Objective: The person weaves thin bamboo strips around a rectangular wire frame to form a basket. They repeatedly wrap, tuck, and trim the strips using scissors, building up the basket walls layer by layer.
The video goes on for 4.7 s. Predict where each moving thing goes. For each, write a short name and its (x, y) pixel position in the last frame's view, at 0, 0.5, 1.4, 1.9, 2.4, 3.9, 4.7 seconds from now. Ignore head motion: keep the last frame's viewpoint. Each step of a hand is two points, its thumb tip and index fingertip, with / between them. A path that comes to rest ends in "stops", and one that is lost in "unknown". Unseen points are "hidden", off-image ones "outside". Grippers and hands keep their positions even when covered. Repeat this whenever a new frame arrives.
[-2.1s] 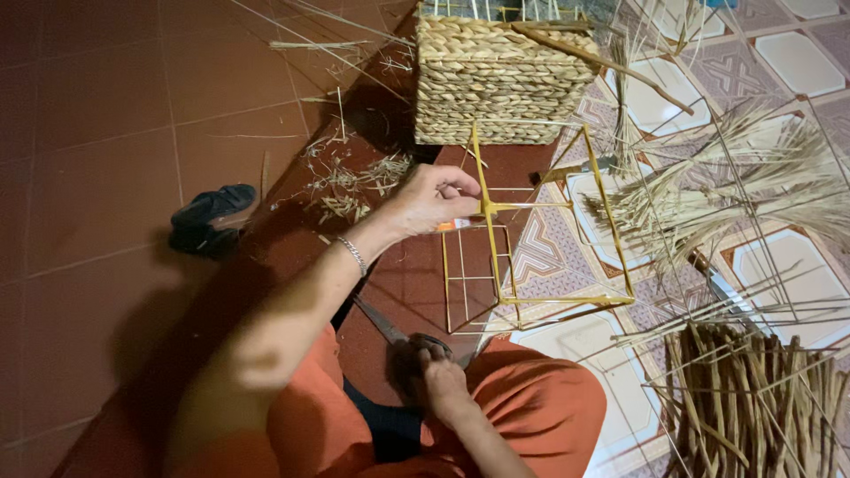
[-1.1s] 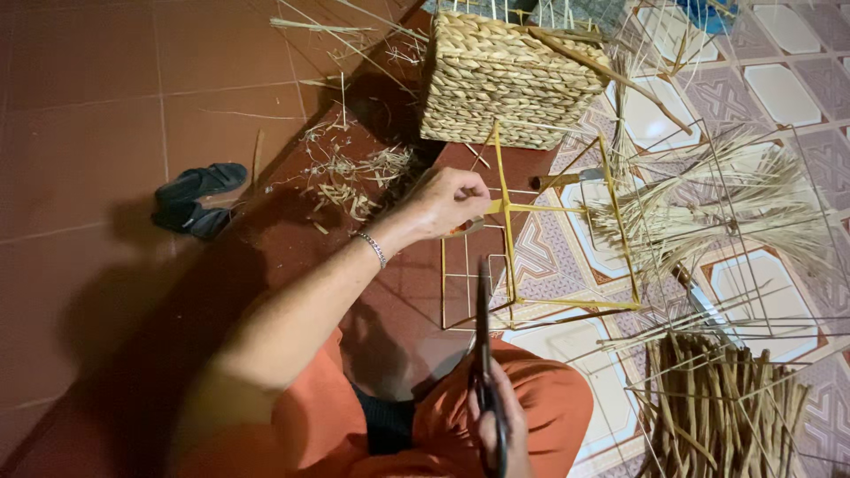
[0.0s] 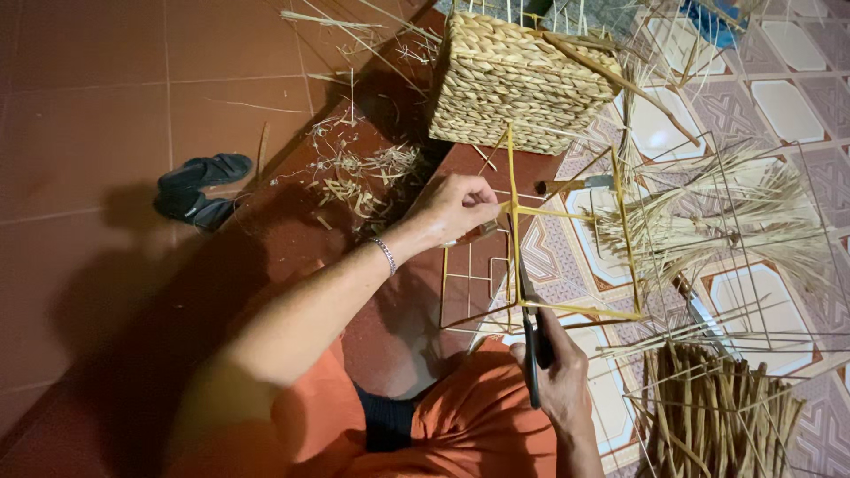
rectangular wire basket frame with yellow tape: (539, 239) (539, 239) (539, 239) (539, 239) (541, 241) (542, 244) (543, 221)
roll of yellow tape: (475, 230) (472, 237) (424, 250) (452, 259) (461, 267) (437, 236) (431, 222)
large black-handled scissors: (527, 319) (524, 311) (527, 328) (478, 442) (396, 343) (410, 345) (410, 345)
left hand: (499, 211)/(494, 212) (493, 218)/(488, 218) (469, 236)/(461, 233) (483, 223)/(488, 227) (494, 243)/(493, 244) (465, 222)/(455, 222) (454, 203)/(446, 203)
right hand: (513, 344)/(544, 303) (513, 328)/(536, 287) (520, 363)/(545, 327) (473, 451)/(489, 414) (403, 373)/(414, 333) (515, 234)/(519, 230) (596, 298)/(568, 282)

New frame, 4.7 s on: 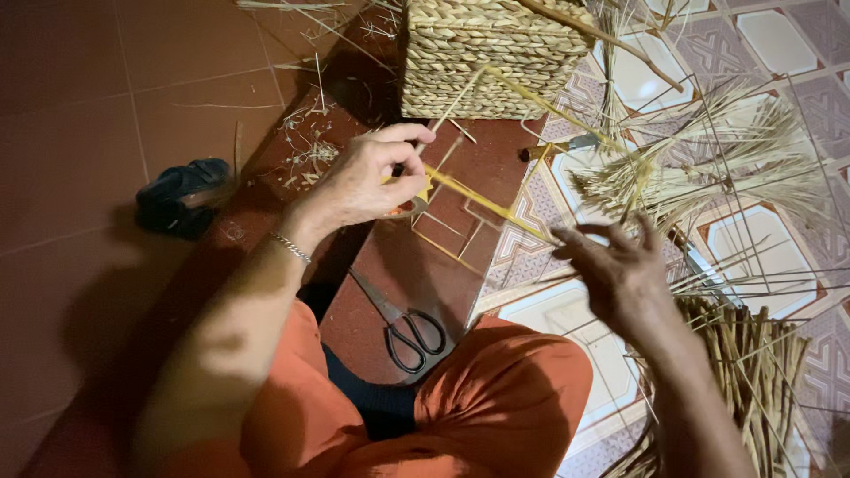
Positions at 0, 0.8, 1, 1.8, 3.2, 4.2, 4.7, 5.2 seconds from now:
rectangular wire basket frame with yellow tape: (518, 186) (538, 201) (520, 194) (516, 183) (508, 179) stops
roll of yellow tape: (401, 202) (409, 240) (399, 252) (463, 277) (503, 271) (431, 234) hidden hidden
left hand: (422, 179)/(414, 180) (440, 219)/(437, 216) (425, 237)/(420, 237) (476, 276)/(484, 270) (520, 285)/(530, 270) (486, 242)/(476, 242) (451, 226)/(417, 217) (448, 212)/(458, 213)
right hand: (582, 259)/(551, 246) (566, 269)/(555, 266) (546, 268)/(543, 248) (517, 297)/(517, 287) (584, 246)/(585, 252) (579, 242)/(595, 247) (574, 244)/(588, 242) (573, 250)/(563, 238)

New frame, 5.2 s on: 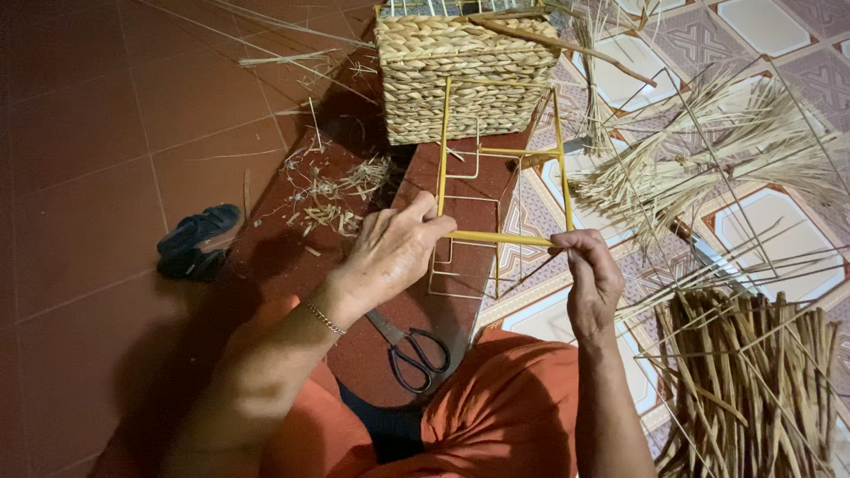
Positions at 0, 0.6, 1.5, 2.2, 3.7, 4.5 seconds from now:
roll of yellow tape: hidden (360, 231) hidden hidden (406, 251) hidden
left hand: (438, 227)/(447, 227) (442, 222)/(460, 218) (474, 256)/(467, 252) (472, 263)/(466, 252) (469, 267)/(463, 264) (466, 268)/(472, 254)
right hand: (571, 252)/(558, 241) (563, 238)/(564, 231) (555, 244)/(544, 238) (550, 240)/(542, 252) (493, 268)/(485, 263) (563, 254)/(550, 230)

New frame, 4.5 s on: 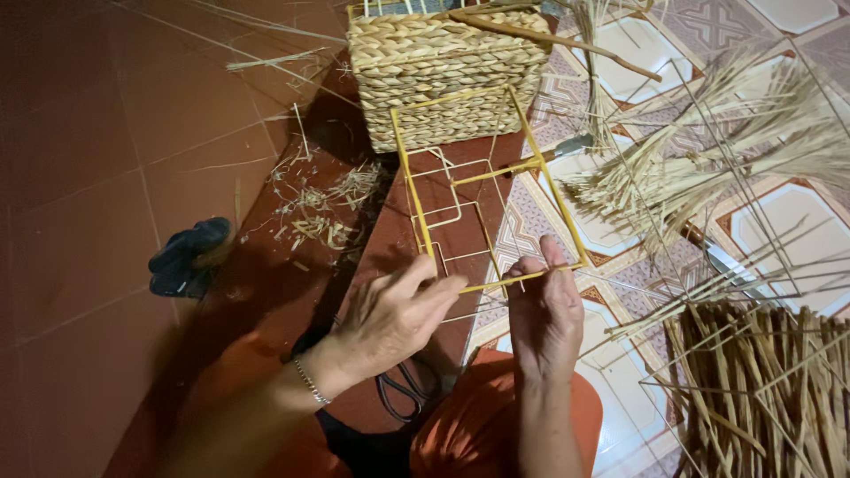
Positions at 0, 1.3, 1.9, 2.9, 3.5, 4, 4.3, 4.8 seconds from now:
rectangular wire basket frame with yellow tape: (481, 199) (460, 216) (461, 206) (461, 206) (461, 206) (461, 206) (461, 206) (470, 207)
roll of yellow tape: hidden hidden (416, 292) (423, 287) (421, 288) (420, 296) (419, 305) (417, 321)
large black-handled scissors: (401, 382) (395, 370) (390, 367) (432, 410) (398, 389) (396, 375) (390, 381) (388, 393)
left hand: (449, 297)/(456, 282) (437, 280)/(442, 249) (429, 280)/(423, 265) (430, 271)/(424, 271) (433, 275)/(430, 277) (424, 280)/(420, 288) (408, 296)/(398, 302) (436, 317)/(427, 313)
right hand: (558, 279)/(544, 250) (411, 392)/(406, 378) (425, 374)/(419, 357) (485, 421)/(468, 373) (475, 386)/(460, 370) (465, 374)/(458, 330) (417, 371)/(426, 344) (408, 382)/(421, 342)

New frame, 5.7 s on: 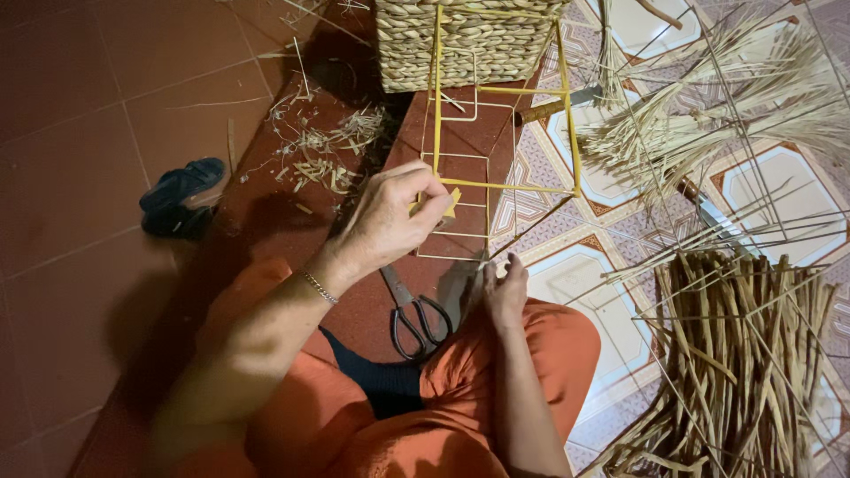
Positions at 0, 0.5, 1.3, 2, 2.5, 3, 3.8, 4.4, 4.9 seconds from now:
rectangular wire basket frame with yellow tape: (498, 133) (482, 131) (464, 165) (467, 145) (468, 136) stops
roll of yellow tape: (432, 208) (419, 188) (382, 165) (393, 219) (446, 243) (455, 260) (452, 241) (437, 241) hidden
left hand: (446, 195)/(437, 203) (423, 152)/(422, 156) (372, 107)/(376, 111) (409, 176)/(414, 178) (458, 238)/(454, 239) (467, 255)/(468, 252) (478, 243)/(479, 210) (463, 234)/(465, 216) (435, 220)/(409, 221)
right hand: (491, 264)/(512, 254) (466, 258)/(474, 256) (532, 243)/(519, 252) (529, 181)/(516, 184) (508, 246)/(499, 234) (484, 264)/(485, 262) (521, 231)/(522, 234) (521, 230)/(539, 231) (520, 227)/(536, 229)

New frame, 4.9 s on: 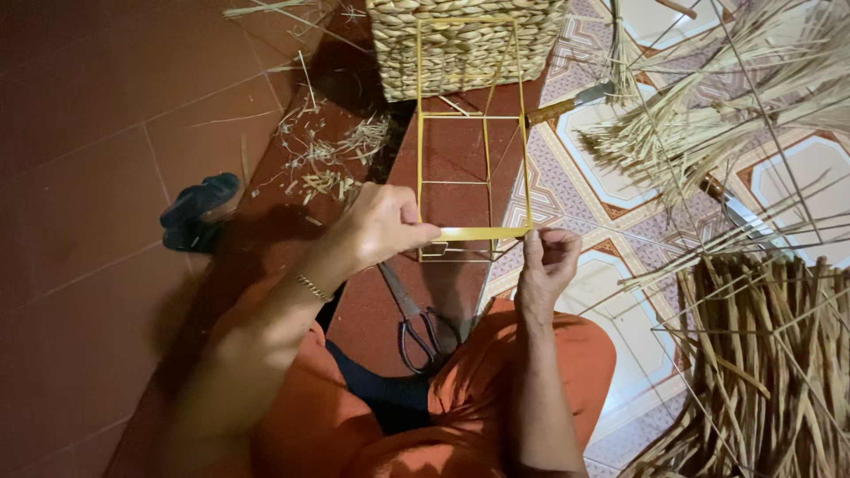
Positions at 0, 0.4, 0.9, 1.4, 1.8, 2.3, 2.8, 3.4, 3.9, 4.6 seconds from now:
rectangular wire basket frame with yellow tape: (471, 143) (467, 143) (470, 145) (470, 144) (470, 143) (472, 150) (465, 155) (465, 160) (470, 158) (475, 158)
roll of yellow tape: hidden hidden hidden (360, 223) (356, 229) hidden hidden hidden (414, 269) (414, 269)
left hand: (433, 233)/(408, 233) (413, 221)/(391, 223) (407, 227)/(418, 227) (415, 230)/(415, 228) (430, 234)/(423, 240) (443, 243)/(440, 244) (456, 265)/(452, 265) (438, 265)/(436, 264) (426, 209)/(425, 209) (425, 162)/(433, 170)
right hand: (530, 235)/(547, 237) (527, 235)/(543, 238) (522, 236)/(516, 230) (512, 231)/(516, 226) (514, 226)/(524, 237) (519, 250)/(539, 250) (518, 251)/(512, 242) (514, 256)/(502, 264) (461, 264)/(459, 263) (465, 267)/(464, 264)

